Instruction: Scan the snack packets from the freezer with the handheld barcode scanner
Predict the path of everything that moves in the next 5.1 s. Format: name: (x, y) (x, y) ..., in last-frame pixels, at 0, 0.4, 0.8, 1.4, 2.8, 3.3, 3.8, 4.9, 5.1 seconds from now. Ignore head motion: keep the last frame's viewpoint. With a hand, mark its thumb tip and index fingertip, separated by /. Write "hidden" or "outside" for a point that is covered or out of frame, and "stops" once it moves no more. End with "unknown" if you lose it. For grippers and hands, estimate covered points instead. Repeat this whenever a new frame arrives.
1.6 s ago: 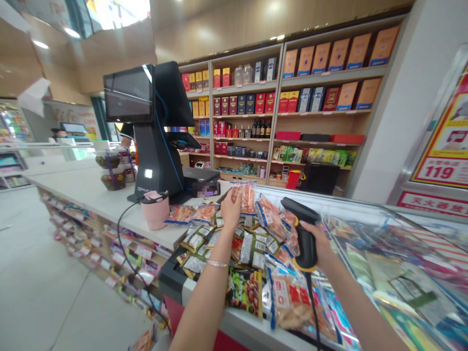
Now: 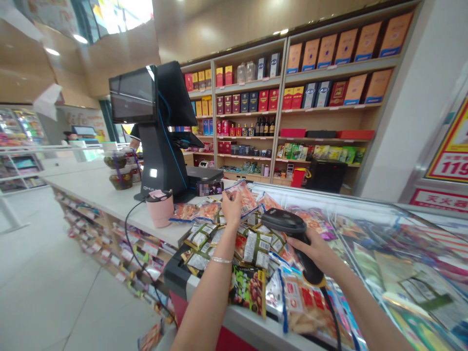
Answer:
black and yellow barcode scanner: (298, 242) (298, 242) (299, 242) (304, 241) hidden hidden outside (304, 235) (302, 238)
orange snack packet with blue edges: (244, 197) (244, 197) (245, 197) (244, 197) outside outside stops
left hand: (239, 192)/(232, 191) (239, 192)/(232, 191) (239, 191)/(233, 192) (237, 191)/(231, 191) outside unknown
right hand: (285, 238)/(292, 251) (285, 239)/(291, 251) (285, 239)/(293, 252) (295, 230)/(297, 239) unknown

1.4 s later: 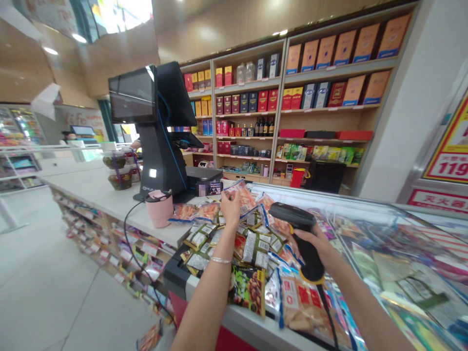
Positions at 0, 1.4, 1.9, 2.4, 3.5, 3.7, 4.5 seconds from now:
black and yellow barcode scanner: (303, 240) hidden hidden outside (303, 235) stops
orange snack packet with blue edges: (244, 197) outside outside stops
green and white snack packet: hidden hidden hidden hidden (242, 203) (242, 203) (240, 193)
left hand: (237, 190)/(231, 191) outside unknown

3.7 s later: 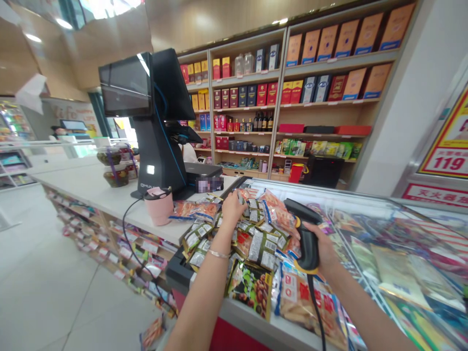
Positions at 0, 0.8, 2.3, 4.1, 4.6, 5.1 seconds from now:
black and yellow barcode scanner: (307, 234) (307, 234) (365, 238) hidden hidden (327, 234)
green and white snack packet: (244, 200) (242, 190) (261, 173) outside hidden hidden
left hand: (244, 204)/(238, 193) (238, 190)/(236, 187) (259, 173)/(257, 171) outside (287, 185)/(284, 177) (266, 199)/(263, 196)
right hand: (303, 223)/(300, 237) (302, 223)/(298, 238) (363, 225)/(351, 232) unknown

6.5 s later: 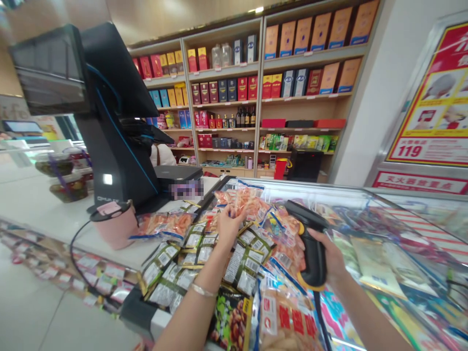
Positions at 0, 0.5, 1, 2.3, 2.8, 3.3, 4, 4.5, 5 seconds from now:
black and yellow barcode scanner: (312, 244) (312, 246) (313, 245) hidden hidden hidden (298, 253) stops
orange snack packet with blue edges: (246, 200) (249, 200) (247, 201) (461, 333) outside (435, 323) stops
green and white snack packet: hidden hidden hidden hidden hidden hidden (232, 211) (229, 212) (225, 204)
left hand: (246, 210)/(232, 218) (246, 211)/(233, 218) (247, 211)/(233, 218) outside/(414, 294) outside/(413, 295) (257, 261)/(252, 235) (240, 245)/(233, 217) (230, 221)/(227, 203) (231, 212)/(223, 200)

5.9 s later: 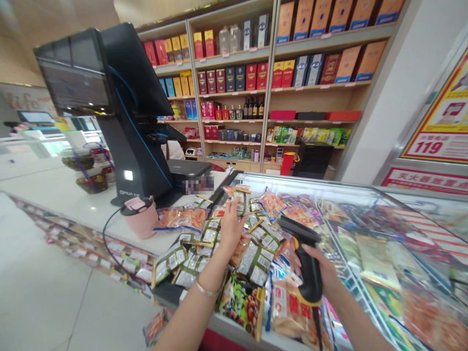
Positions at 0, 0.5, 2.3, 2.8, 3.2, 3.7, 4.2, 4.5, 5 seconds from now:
black and yellow barcode scanner: (307, 260) (309, 259) hidden outside (371, 245) (299, 236) stops
green and white snack packet: (238, 201) (237, 201) outside outside stops
green and white snack packet: hidden hidden hidden hidden hidden (238, 207) (237, 205) (240, 196) (243, 195)
left hand: (244, 215)/(241, 197) (243, 215)/(240, 198) outside/(446, 291) (378, 257)/(359, 227) (243, 204)/(242, 195) (235, 214)/(235, 203) (233, 213)/(238, 207) (235, 206)/(240, 200) (238, 204)/(244, 200)

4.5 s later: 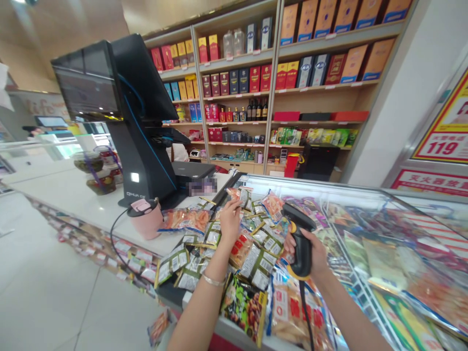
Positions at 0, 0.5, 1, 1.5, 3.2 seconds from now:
green and white snack packet: (243, 198) (245, 197) (246, 196) (251, 195) outside
left hand: (238, 208)/(243, 203) (241, 207)/(246, 203) (240, 206)/(245, 201) (244, 206)/(247, 201) outside

